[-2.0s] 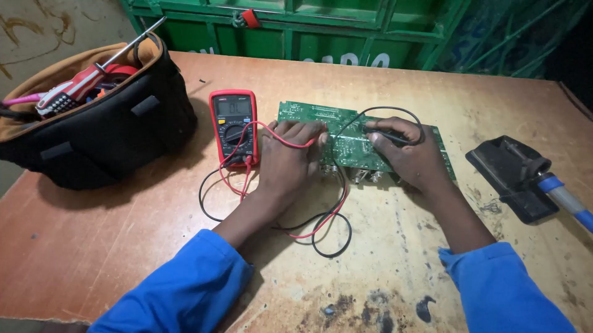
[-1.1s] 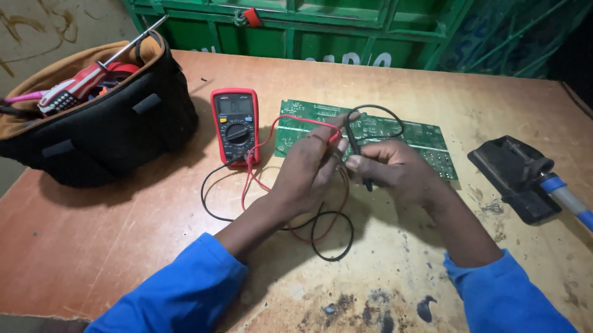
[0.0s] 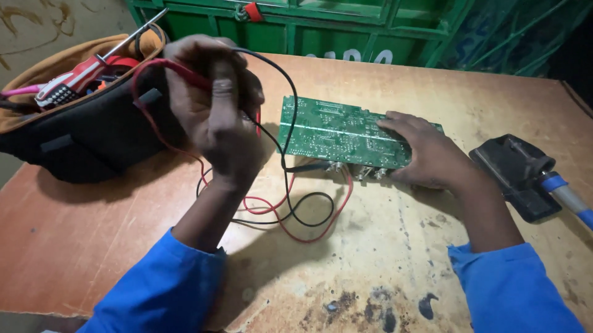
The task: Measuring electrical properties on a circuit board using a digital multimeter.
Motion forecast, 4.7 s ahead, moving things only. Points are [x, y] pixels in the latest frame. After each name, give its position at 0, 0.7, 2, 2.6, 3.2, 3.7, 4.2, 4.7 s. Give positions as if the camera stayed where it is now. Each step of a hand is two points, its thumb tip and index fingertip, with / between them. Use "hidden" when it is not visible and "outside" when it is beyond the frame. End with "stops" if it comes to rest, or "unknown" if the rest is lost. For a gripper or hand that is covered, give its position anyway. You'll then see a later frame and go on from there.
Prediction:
green circuit board: [359, 137] [396, 76] [382, 118] [373, 139] [365, 150] [362, 157] stops
red test probe with lead: [193, 76] [358, 178] [305, 135] [309, 146] [322, 139] [322, 153] [280, 123] [324, 141]
left hand: [223, 56]/[220, 54] [350, 187]/[371, 162] [314, 132]/[298, 143] [312, 154]/[295, 156] [332, 132]/[324, 138] [351, 128]/[355, 150] [298, 98]/[325, 104] [334, 155]/[335, 157]
right hand: [384, 184]/[379, 122] [465, 122]/[449, 97] [433, 116]/[449, 102] [385, 133]/[391, 114] [373, 143]/[372, 126] [328, 182]/[332, 178] [348, 151]/[333, 149] [377, 128]/[359, 134]

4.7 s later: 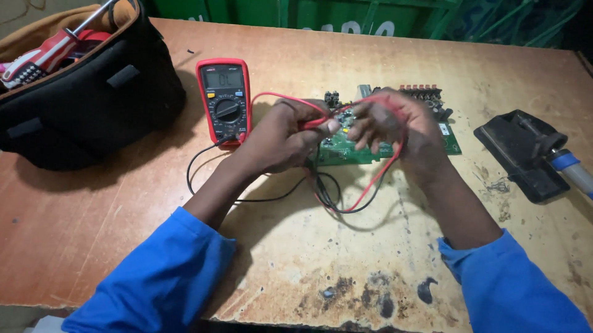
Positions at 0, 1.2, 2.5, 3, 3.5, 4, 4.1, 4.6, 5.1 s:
red test probe with lead: [318, 121] [275, 109] [300, 112] [302, 116] [299, 108] [295, 108] [294, 107] [290, 107] [292, 112]
black test probe with lead: [322, 188] [368, 155] [411, 88] [409, 99] [411, 97] [405, 92] stops
left hand: [329, 137]/[330, 139] [294, 93]/[303, 89] [307, 123]/[311, 114] [317, 131]/[312, 123] [305, 121]/[306, 122] [310, 121]/[305, 117] stops
right hand: [374, 106]/[356, 113] [346, 156]/[349, 142] [392, 92]/[388, 95] [383, 99]/[379, 95] [392, 93]/[385, 96] [384, 97]/[380, 103] stops

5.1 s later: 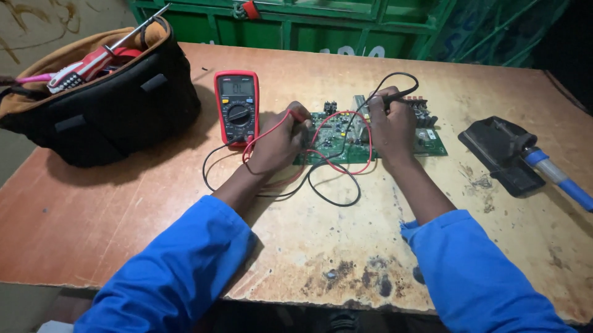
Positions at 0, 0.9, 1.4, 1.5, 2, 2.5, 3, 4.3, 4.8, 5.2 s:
left hand: [308, 124]/[306, 117] [307, 124]/[304, 120] [306, 112]/[305, 114] [303, 111]/[301, 117] [304, 112]/[302, 119] [294, 108]/[295, 119] [297, 110]/[298, 119] stops

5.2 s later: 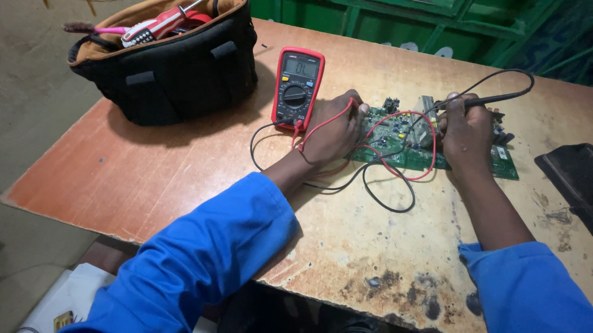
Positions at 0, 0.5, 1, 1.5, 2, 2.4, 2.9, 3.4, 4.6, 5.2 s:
red test probe with lead: [354, 103] [357, 102] [357, 101] [355, 101] [352, 100] [348, 96] stops
left hand: [367, 102]/[358, 113] [367, 105]/[356, 114] [365, 104]/[356, 114] [361, 106]/[351, 113] [360, 103]/[351, 111] [354, 97]/[348, 109] [353, 98]/[344, 106] stops

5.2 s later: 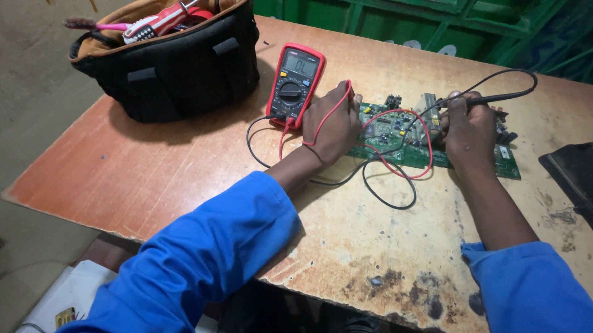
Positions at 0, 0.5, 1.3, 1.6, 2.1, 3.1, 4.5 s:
red digital multimeter: [295, 85] [295, 85] [295, 85] [295, 85] [295, 85] [322, 83] [322, 80]
red test probe with lead: [350, 89] [354, 90] [364, 96] [368, 102] [342, 73] [291, 59] [313, 62]
left hand: [356, 97]/[348, 102] [357, 99]/[348, 103] [356, 117]/[354, 102] [361, 119]/[360, 107] [339, 67]/[342, 75] [316, 75]/[296, 76] [331, 57]/[332, 67]

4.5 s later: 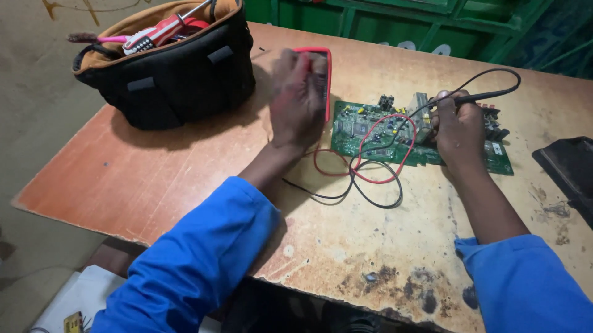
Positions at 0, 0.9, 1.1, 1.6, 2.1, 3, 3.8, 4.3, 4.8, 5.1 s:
red test probe with lead: [302, 67] [354, 121] stops
left hand: [319, 62]/[322, 71] [356, 127]/[366, 117] [357, 127]/[366, 117] [360, 127]/[367, 119] [353, 131]/[367, 119] [360, 126]/[367, 116] [356, 128]/[363, 121] [355, 128]/[363, 122] [351, 132]/[364, 119] [357, 126]/[365, 117]

